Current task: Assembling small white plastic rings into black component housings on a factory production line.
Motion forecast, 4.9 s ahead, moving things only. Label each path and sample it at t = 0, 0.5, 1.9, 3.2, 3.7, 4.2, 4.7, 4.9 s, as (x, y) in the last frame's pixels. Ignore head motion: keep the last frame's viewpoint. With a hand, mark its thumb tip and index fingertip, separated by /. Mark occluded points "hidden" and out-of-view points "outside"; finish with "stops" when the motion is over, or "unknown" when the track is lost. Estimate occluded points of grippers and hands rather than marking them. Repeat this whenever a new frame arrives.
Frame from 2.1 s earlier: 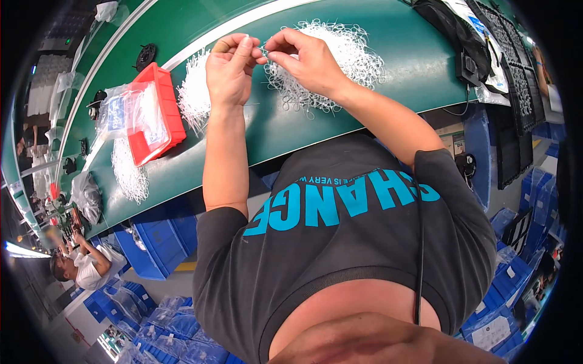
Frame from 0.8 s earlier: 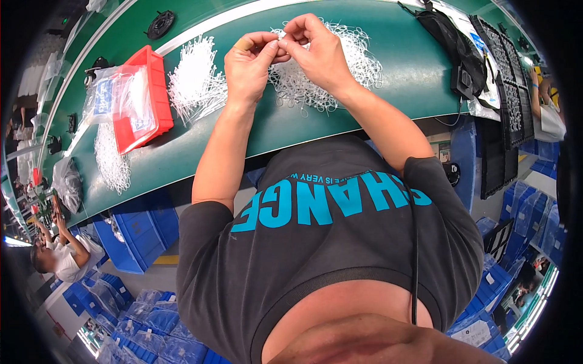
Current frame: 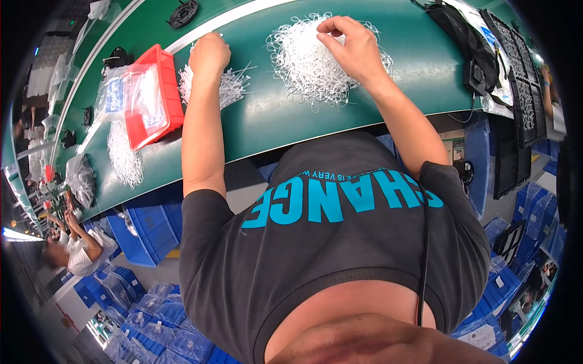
black round housing with wires: (117, 60) (117, 60) (117, 60) (117, 60) (117, 60) (117, 60) (196, 9) (193, 7)
white cable tie: hidden (235, 32) (275, 34) (289, 33) (304, 37) (315, 21) hidden hidden
left hand: (224, 44)/(219, 42) (225, 15)/(228, 19) (271, 33)/(267, 29) (285, 38)/(282, 28) (299, 35)/(300, 34) (298, 19)/(300, 16) outside/(177, 6) (176, 6)/(177, 8)
right hand: (323, 33)/(324, 29) (279, 40)/(282, 29) (286, 35)/(285, 31) (293, 34)/(302, 23) (309, 34)/(307, 27) (322, 24)/(318, 16) (384, 39)/(383, 32) (383, 38)/(383, 28)

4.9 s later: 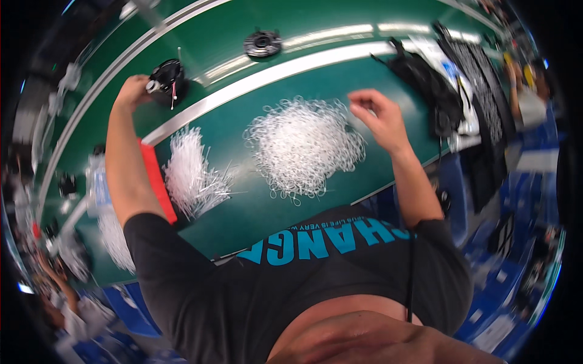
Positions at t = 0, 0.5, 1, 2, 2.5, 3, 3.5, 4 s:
black round housing with wires: (169, 80) (318, 58) (397, 109) (402, 119) (396, 118) (396, 116) (389, 117) (352, 45)
white cable tie loop: hidden hidden hidden (376, 66) (373, 70) (381, 74) (374, 80) hidden
left hand: (152, 78)/(153, 80) (281, 45)/(280, 48) (349, 89)/(346, 88) (375, 65)/(374, 59) (374, 81)/(367, 77) (365, 84)/(367, 81) (364, 81)/(362, 76) (311, 34)/(310, 38)
right hand: (353, 108)/(352, 96) (337, 99)/(356, 54) (398, 80)/(393, 78) (383, 77)/(378, 74) (384, 77)/(378, 71) (393, 80)/(386, 80) (378, 94)/(381, 89) (383, 119)/(388, 113)

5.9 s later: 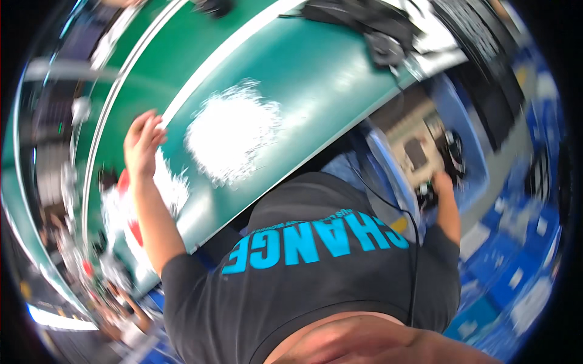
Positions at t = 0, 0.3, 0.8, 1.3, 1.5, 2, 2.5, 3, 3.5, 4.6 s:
black round housing with wires: (426, 193) (469, 187) (305, 6) (192, 31) (182, 30) stops
black round housing with wires: (108, 177) (108, 177) (108, 177) (108, 177) (113, 172) (72, 160) (255, 68) (299, 68) (296, 72) (283, 71)
white cable tie loop: hidden hidden hidden hidden hidden hidden hidden hidden (244, 84) (267, 34)
left hand: (149, 119)/(152, 112) (172, 148)/(175, 139) (148, 202)/(144, 191) (102, 164)/(105, 170) (118, 168)/(122, 166) (90, 141)/(91, 133) (237, 79)/(250, 66) (263, 55)/(264, 56) (241, 81)/(237, 75) (264, 34)/(264, 34)
right hand: (434, 178)/(436, 175) (482, 180)/(480, 178) outside (202, 13)/(211, 15) (198, 8)/(217, 3) (202, 65)/(199, 55) (273, 34)/(269, 26) (305, 29)/(296, 31) (302, 36)/(294, 35) (277, 39)/(276, 36)

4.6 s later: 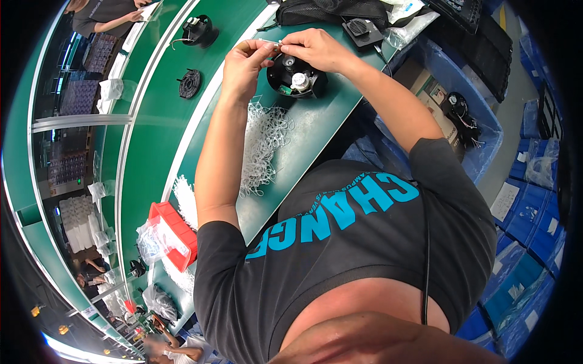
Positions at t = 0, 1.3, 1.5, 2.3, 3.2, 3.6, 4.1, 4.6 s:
black round housing with wires: (296, 75) (296, 74) (295, 75) (297, 74) (187, 74) (176, 101) hidden hidden
white cable tie loop: (272, 44) (278, 40) (279, 42) (287, 51) hidden hidden hidden hidden
left hand: (270, 44)/(270, 45) (283, 45)/(278, 44) (284, 46)/(279, 47) (280, 60)/(282, 56) (190, 77)/(195, 77) (167, 104)/(172, 107) (206, 172)/(202, 172) (196, 160)/(196, 161)
right hand: (283, 46)/(280, 45) (288, 45)/(286, 45) (290, 46)/(287, 44) (297, 56)/(296, 51) (322, 59)/(323, 52) (328, 52)/(328, 47) (339, 39)/(339, 36) (337, 31)/(337, 28)

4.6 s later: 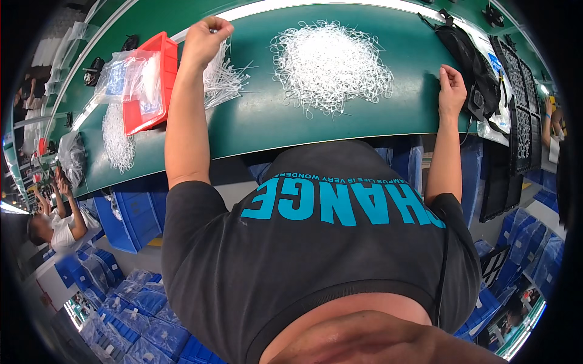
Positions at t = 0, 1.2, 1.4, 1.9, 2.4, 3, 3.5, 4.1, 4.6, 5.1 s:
white cable tie: (228, 38) (288, 36) (289, 36) (305, 37) hidden hidden hidden hidden hidden hidden
white cable tie: hidden hidden hidden hidden hidden (246, 38) (283, 36) (278, 37) (285, 39) (294, 56)
left hand: (230, 28)/(228, 29) (281, 35)/(282, 31) (284, 35)/(284, 31) (299, 39)/(301, 36) (238, 38)/(235, 37) (239, 18)/(242, 19) (274, 39)/(275, 32) (268, 35)/(266, 29) (276, 42)/(278, 37) (284, 52)/(287, 50)
right hand: (442, 68)/(442, 65) (298, 40)/(298, 37) (300, 38)/(300, 36) (308, 41)/(313, 32) (330, 45)/(331, 40) (283, 49)/(287, 32) (291, 33)/(297, 21) (291, 38)/(289, 37) (291, 42)/(295, 35) (300, 54)/(312, 47)

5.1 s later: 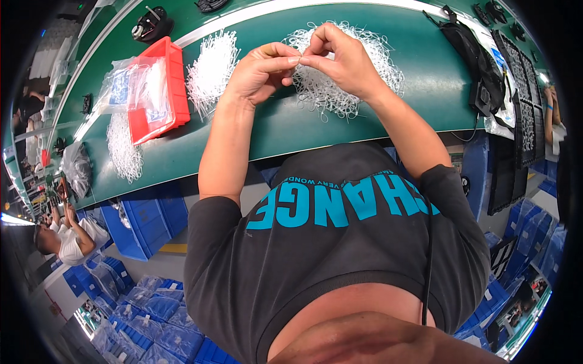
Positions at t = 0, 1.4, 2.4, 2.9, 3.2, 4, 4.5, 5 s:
white cable tie: hidden (286, 33) (287, 38) (304, 45) hidden hidden hidden hidden
white cable tie: hidden hidden hidden hidden hidden (273, 27) (293, 30) (288, 34)
left hand: (289, 54)/(292, 52) (282, 39)/(283, 34) (280, 38)/(282, 34) (293, 42)/(291, 40) (237, 36)/(231, 35) (268, 22)/(265, 18) (292, 35)/(287, 32) (286, 35)/(284, 31)
right hand: (306, 56)/(317, 49) (293, 34)/(294, 29) (294, 41)/(296, 38) (313, 44)/(318, 43) (337, 37)/(339, 38) (281, 41)/(284, 35) (298, 28)/(307, 15) (297, 35)/(297, 31)

